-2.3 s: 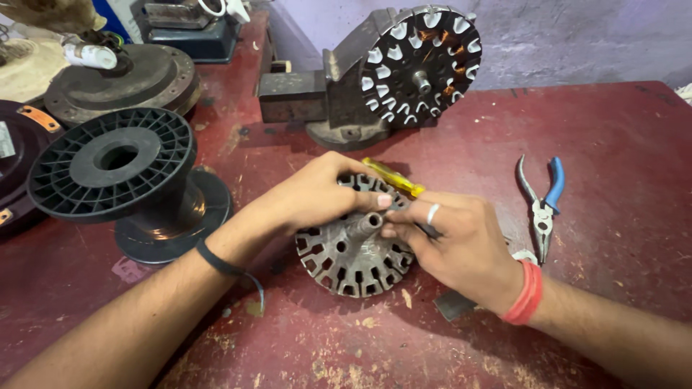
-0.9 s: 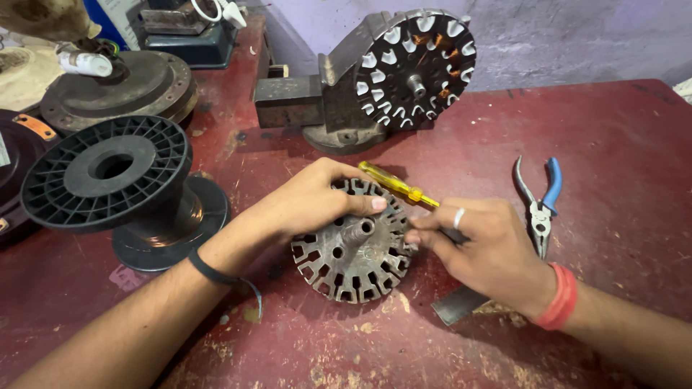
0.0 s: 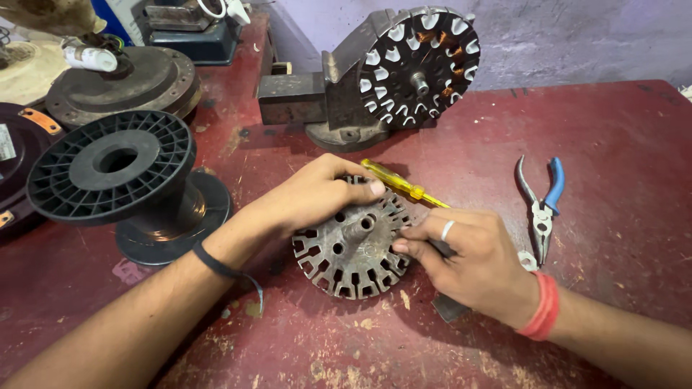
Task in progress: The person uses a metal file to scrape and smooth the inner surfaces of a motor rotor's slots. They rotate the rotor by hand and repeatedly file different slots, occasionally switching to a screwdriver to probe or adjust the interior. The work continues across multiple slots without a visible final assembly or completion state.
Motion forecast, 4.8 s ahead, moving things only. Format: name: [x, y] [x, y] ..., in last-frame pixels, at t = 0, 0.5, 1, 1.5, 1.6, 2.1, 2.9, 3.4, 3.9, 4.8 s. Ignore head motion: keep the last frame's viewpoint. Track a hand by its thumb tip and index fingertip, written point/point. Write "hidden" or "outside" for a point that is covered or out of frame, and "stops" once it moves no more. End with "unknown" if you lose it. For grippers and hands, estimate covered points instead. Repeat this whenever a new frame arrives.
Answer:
flat rusty brown file piece: [441, 247] [422, 236] [416, 261] [485, 180] [471, 194] [440, 247] [442, 242] [441, 221] [434, 233] [433, 228]
left hand: [380, 191]/[389, 192] [362, 141]/[384, 192] [349, 130]/[377, 188] [386, 180]/[385, 197] [383, 212]/[387, 201] [382, 210]/[383, 194] [378, 210]/[381, 196] [377, 200]/[370, 179] [378, 204]/[382, 185] [376, 201]/[383, 184]
right hand: [397, 244]/[406, 238] [388, 239]/[390, 232] [374, 258]/[387, 250] [466, 175]/[464, 163] [448, 194]/[453, 175] [409, 260]/[405, 244] [404, 248]/[410, 244] [415, 225]/[418, 201] [400, 230]/[400, 213] [396, 230]/[392, 215]

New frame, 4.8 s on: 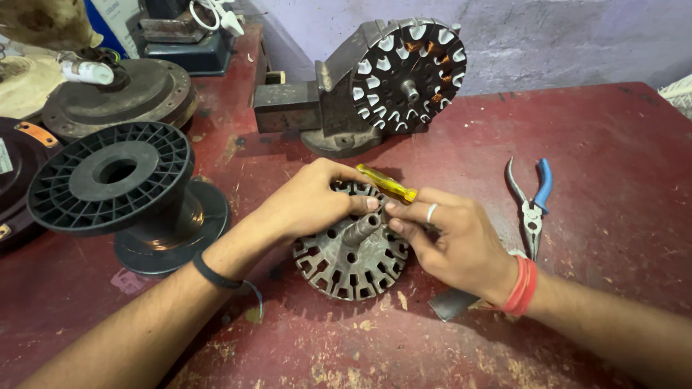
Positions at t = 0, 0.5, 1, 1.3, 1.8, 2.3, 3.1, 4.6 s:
flat rusty brown file piece: [428, 230] [423, 251] [419, 271] [419, 260] [418, 258] [373, 365] [396, 353] [396, 353]
broken steel hacksaw blade: [452, 304] [452, 304] [452, 304] [452, 304] [452, 304] [452, 304] [460, 304] [427, 237]
right hand: [392, 233]/[387, 218] [385, 244]/[378, 234] [381, 251]/[376, 236] [387, 248]/[384, 238] [389, 243]/[386, 236] [398, 360]/[387, 343] [481, 314]/[464, 299] [411, 238]/[400, 211]

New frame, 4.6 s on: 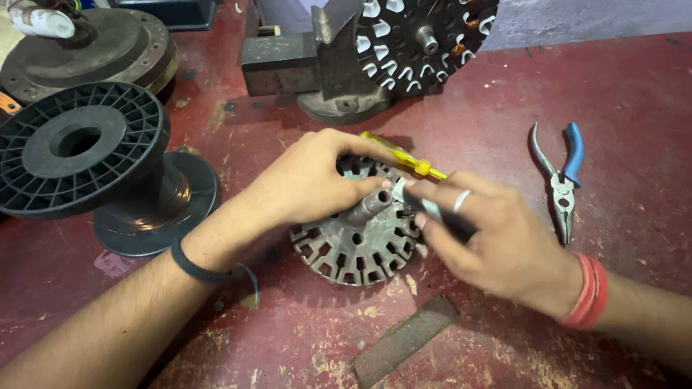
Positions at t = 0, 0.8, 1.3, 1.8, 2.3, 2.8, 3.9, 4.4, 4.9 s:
broken steel hacksaw blade: [443, 216] [414, 195] [442, 189] [445, 181] [458, 120] [460, 136] [468, 133] [473, 134] [465, 127]
right hand: [423, 216]/[410, 185] [412, 220]/[398, 183] [428, 199]/[420, 166] [464, 168]/[444, 135] [446, 142]/[438, 165] [427, 159]/[413, 167] [414, 180]/[412, 188] [414, 178]/[413, 193] [411, 173]/[410, 186]

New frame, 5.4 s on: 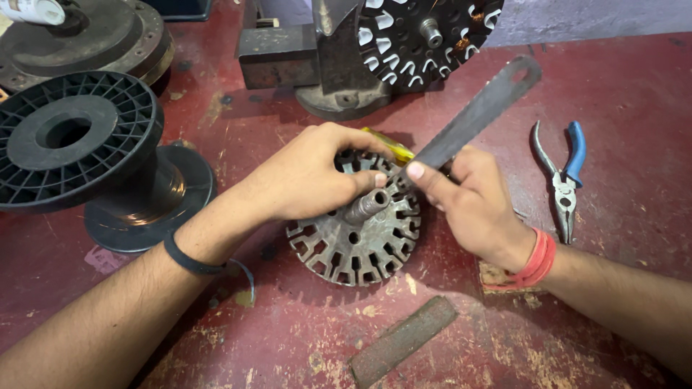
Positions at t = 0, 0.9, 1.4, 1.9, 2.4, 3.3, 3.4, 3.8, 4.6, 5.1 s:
broken steel hacksaw blade: [471, 119] [473, 116] [471, 117] [470, 121] [470, 125] [466, 129] [473, 114] [462, 123] [502, 114] [498, 125]
right hand: [413, 171]/[414, 180] [414, 170]/[413, 181] [412, 172]/[414, 182] [411, 174]/[413, 181] [414, 172]/[415, 180] [413, 171]/[414, 179] [413, 171]/[414, 180] [408, 177]/[410, 185] [441, 149]/[436, 175] [435, 161]/[420, 163]

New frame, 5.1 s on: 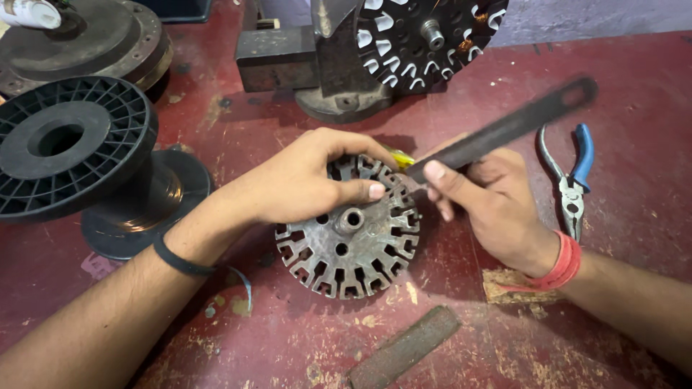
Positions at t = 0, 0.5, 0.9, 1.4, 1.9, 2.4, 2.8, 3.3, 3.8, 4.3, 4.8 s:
broken steel hacksaw blade: [503, 130] [509, 171] [506, 175] [495, 175] [497, 174] [495, 176] [496, 178] [496, 177] [480, 144] [480, 145] [478, 138]
left hand: [383, 194]/[397, 165] [383, 195]/[387, 171] [384, 195]/[388, 170] [386, 193]/[391, 166] [387, 193]/[387, 165] [387, 189]/[378, 166] [386, 191]/[379, 166] [386, 190]/[380, 165] [388, 191]/[397, 164] [387, 190]/[393, 163] [385, 189]/[391, 163]
right hand: [438, 167]/[423, 169] [445, 171]/[427, 160] [448, 175]/[425, 156] [437, 185]/[428, 163] [435, 176]/[431, 165] [421, 189]/[424, 162] [417, 193]/[421, 163] [420, 198]/[419, 167] [427, 171]/[417, 178] [423, 175]/[419, 181] [419, 174]/[415, 188]

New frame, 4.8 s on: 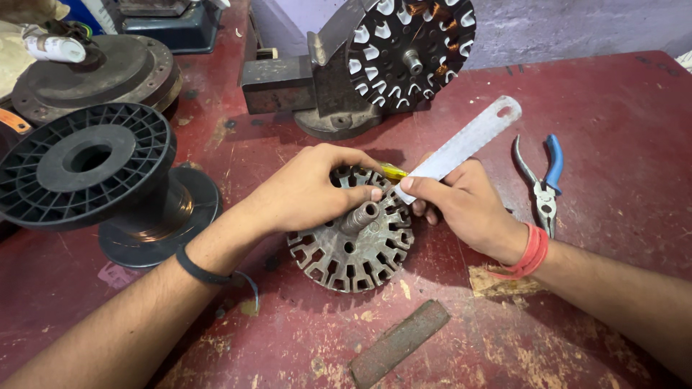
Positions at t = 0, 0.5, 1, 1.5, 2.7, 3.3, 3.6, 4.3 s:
broken steel hacksaw blade: [458, 149] [459, 149] [457, 150] [464, 147] [471, 141] [476, 145] [442, 129] [429, 130]
left hand: [378, 195]/[382, 173] [377, 193]/[383, 172] [376, 194]/[381, 174] [379, 194]/[385, 174] [376, 196]/[380, 172] [381, 202]/[396, 179] [378, 206]/[391, 175] [380, 203]/[392, 181]
right hand: [407, 182]/[405, 196] [405, 184]/[403, 195] [404, 188]/[402, 198] [411, 181]/[405, 192] [415, 175]/[411, 186] [422, 171]/[411, 174] [418, 177]/[412, 184] [415, 181]/[409, 186]

